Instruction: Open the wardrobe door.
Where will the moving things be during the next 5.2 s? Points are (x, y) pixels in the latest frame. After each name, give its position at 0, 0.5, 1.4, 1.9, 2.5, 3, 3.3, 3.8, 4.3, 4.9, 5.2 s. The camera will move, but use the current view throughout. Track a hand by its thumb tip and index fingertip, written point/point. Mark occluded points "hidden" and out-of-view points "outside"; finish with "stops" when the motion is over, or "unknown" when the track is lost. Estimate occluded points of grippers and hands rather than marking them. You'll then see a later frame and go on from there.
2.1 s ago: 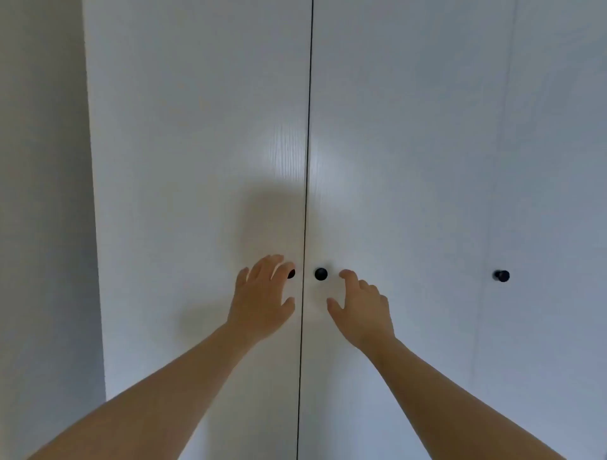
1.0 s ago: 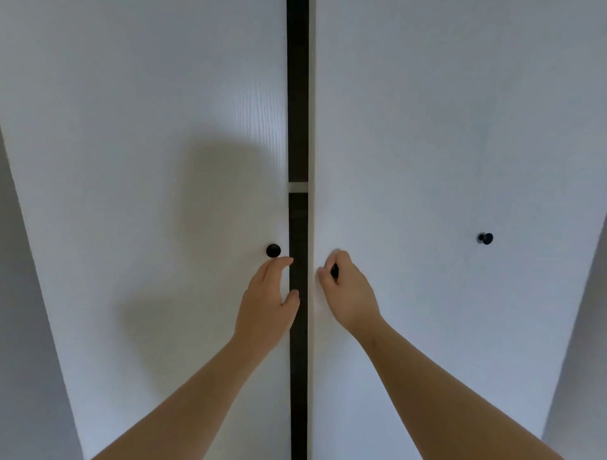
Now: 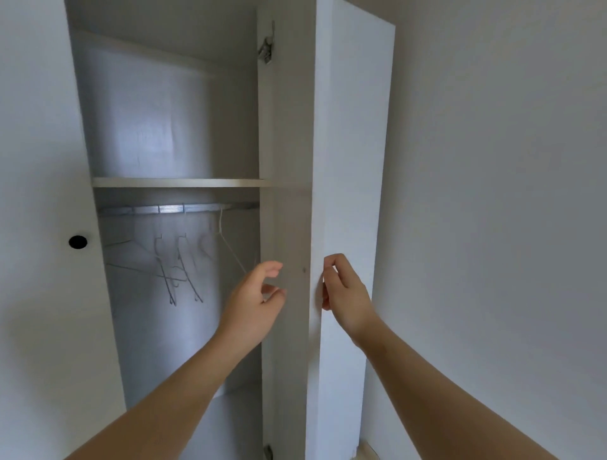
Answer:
white wardrobe door with black knob: (299, 228) (328, 215) stops
white wardrobe door with black knob: (47, 228) (47, 228) (47, 228) outside outside outside outside outside outside stops
left hand: (281, 286)/(285, 263) (313, 303)/(323, 290) (73, 250)/(77, 227) (82, 239)/(85, 239) outside/(5, 276) outside unknown
right hand: (326, 263)/(318, 270) (362, 297)/(360, 292) (133, 266)/(125, 269) (116, 269)/(107, 271) (61, 318)/(50, 321) outside outside unknown

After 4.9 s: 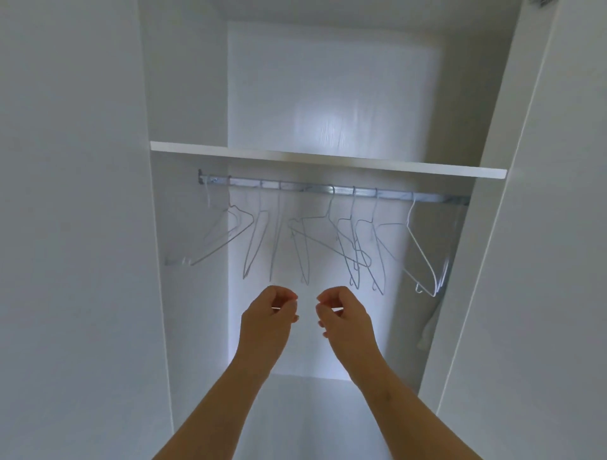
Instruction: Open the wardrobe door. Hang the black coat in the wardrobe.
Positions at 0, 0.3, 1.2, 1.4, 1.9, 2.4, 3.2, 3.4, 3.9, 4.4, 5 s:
left hand: (290, 297)/(297, 297) (344, 305)/(352, 304) unknown
right hand: (320, 301)/(316, 297) (368, 311)/(366, 307) unknown

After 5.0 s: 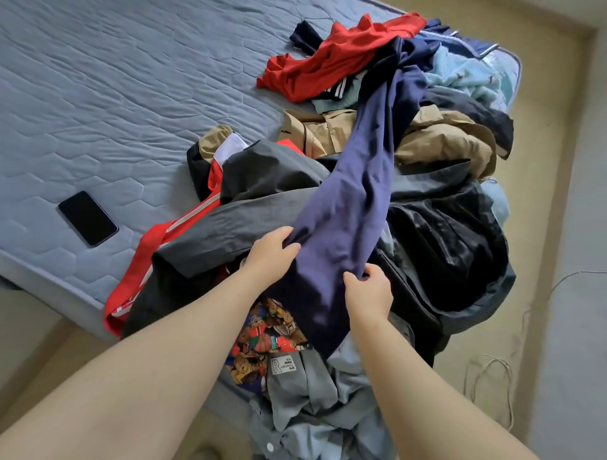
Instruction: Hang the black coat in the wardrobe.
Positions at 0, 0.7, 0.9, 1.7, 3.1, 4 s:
navy blue garment: (346, 209) (375, 59) (375, 59) (375, 59) (375, 59) hidden
black coat: (413, 232) (388, 205) (378, 216) (370, 219) outside hidden
left hand: (296, 240)/(297, 230) (299, 193)/(299, 179) (297, 229)/(303, 234) (273, 212)/(273, 212) unknown
right hand: (351, 272)/(352, 267) (348, 201)/(364, 180) (344, 239)/(348, 226) (335, 272)/(329, 263) unknown

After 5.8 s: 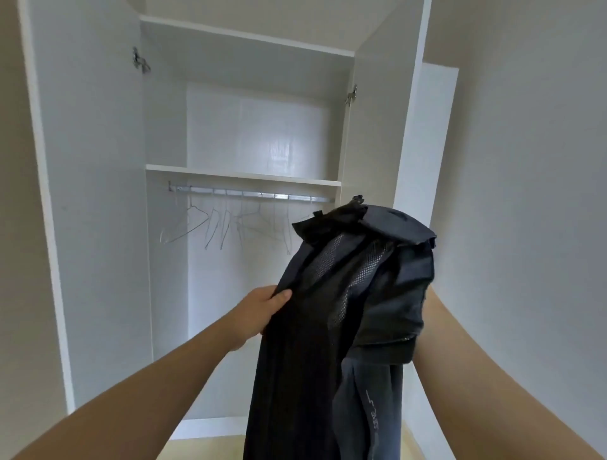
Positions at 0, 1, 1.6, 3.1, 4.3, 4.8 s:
black coat: (341, 327) (214, 270) (189, 255) (179, 241) (154, 232) (165, 240)
left hand: (290, 286)/(300, 295) (221, 200)/(211, 212) (171, 241)/(171, 234) (160, 190)/(161, 193) (145, 200)/(145, 201) (150, 201)/(151, 206)
right hand: (394, 266)/(380, 251) (220, 228)/(217, 226) (201, 207)/(195, 210) (200, 225)/(199, 226) (159, 222)/(158, 221) (174, 215)/(171, 214)

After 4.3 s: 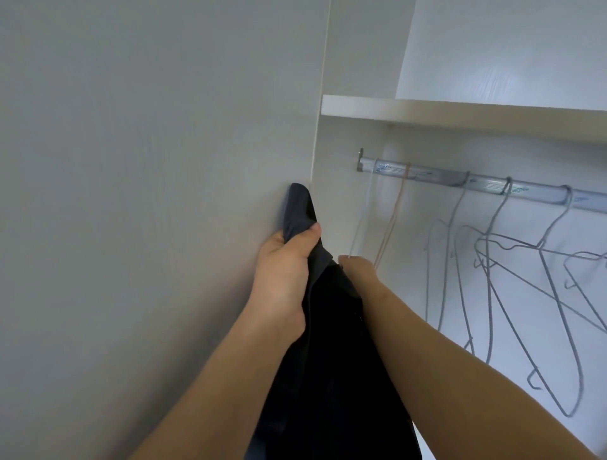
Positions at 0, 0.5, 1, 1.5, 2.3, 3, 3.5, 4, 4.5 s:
black coat: (332, 360) (361, 395) outside outside hidden outside outside outside hidden
white clothes hanger: (360, 228) (393, 228) (559, 367) outside hidden hidden outside hidden hidden
left hand: (320, 224)/(321, 229) (336, 233)/(333, 240) (466, 317)/(435, 320) outside unknown
right hand: (342, 257)/(341, 260) (384, 254)/(377, 250) (560, 402)/(540, 398) outside unknown

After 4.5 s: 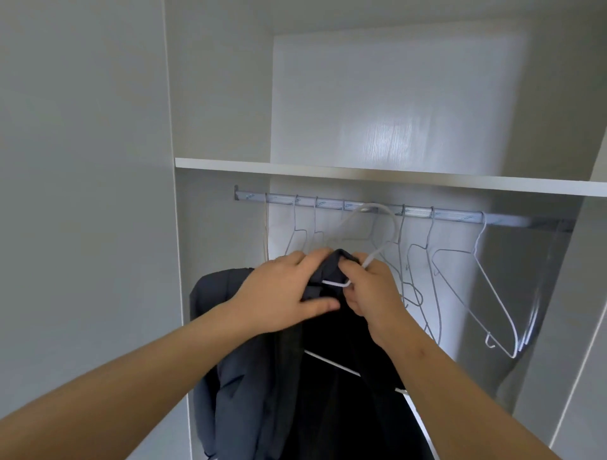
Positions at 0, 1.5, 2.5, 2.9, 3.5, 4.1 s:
black coat: (294, 370) (186, 339) (250, 353) (265, 346) (263, 349) (269, 339)
white clothes hanger: (337, 318) (235, 232) (273, 275) (274, 265) (280, 284) (260, 279)
left hand: (338, 301)/(333, 245) (208, 175)/(204, 178) (260, 231)/(236, 231) (255, 223)/(241, 221) (261, 246)/(251, 238) (247, 248)/(222, 258)
right hand: (335, 259)/(337, 276) (313, 291)/(311, 305) (285, 267)/(289, 286) (316, 256)/(335, 270) (326, 288)/(325, 292) (332, 216)/(323, 235)

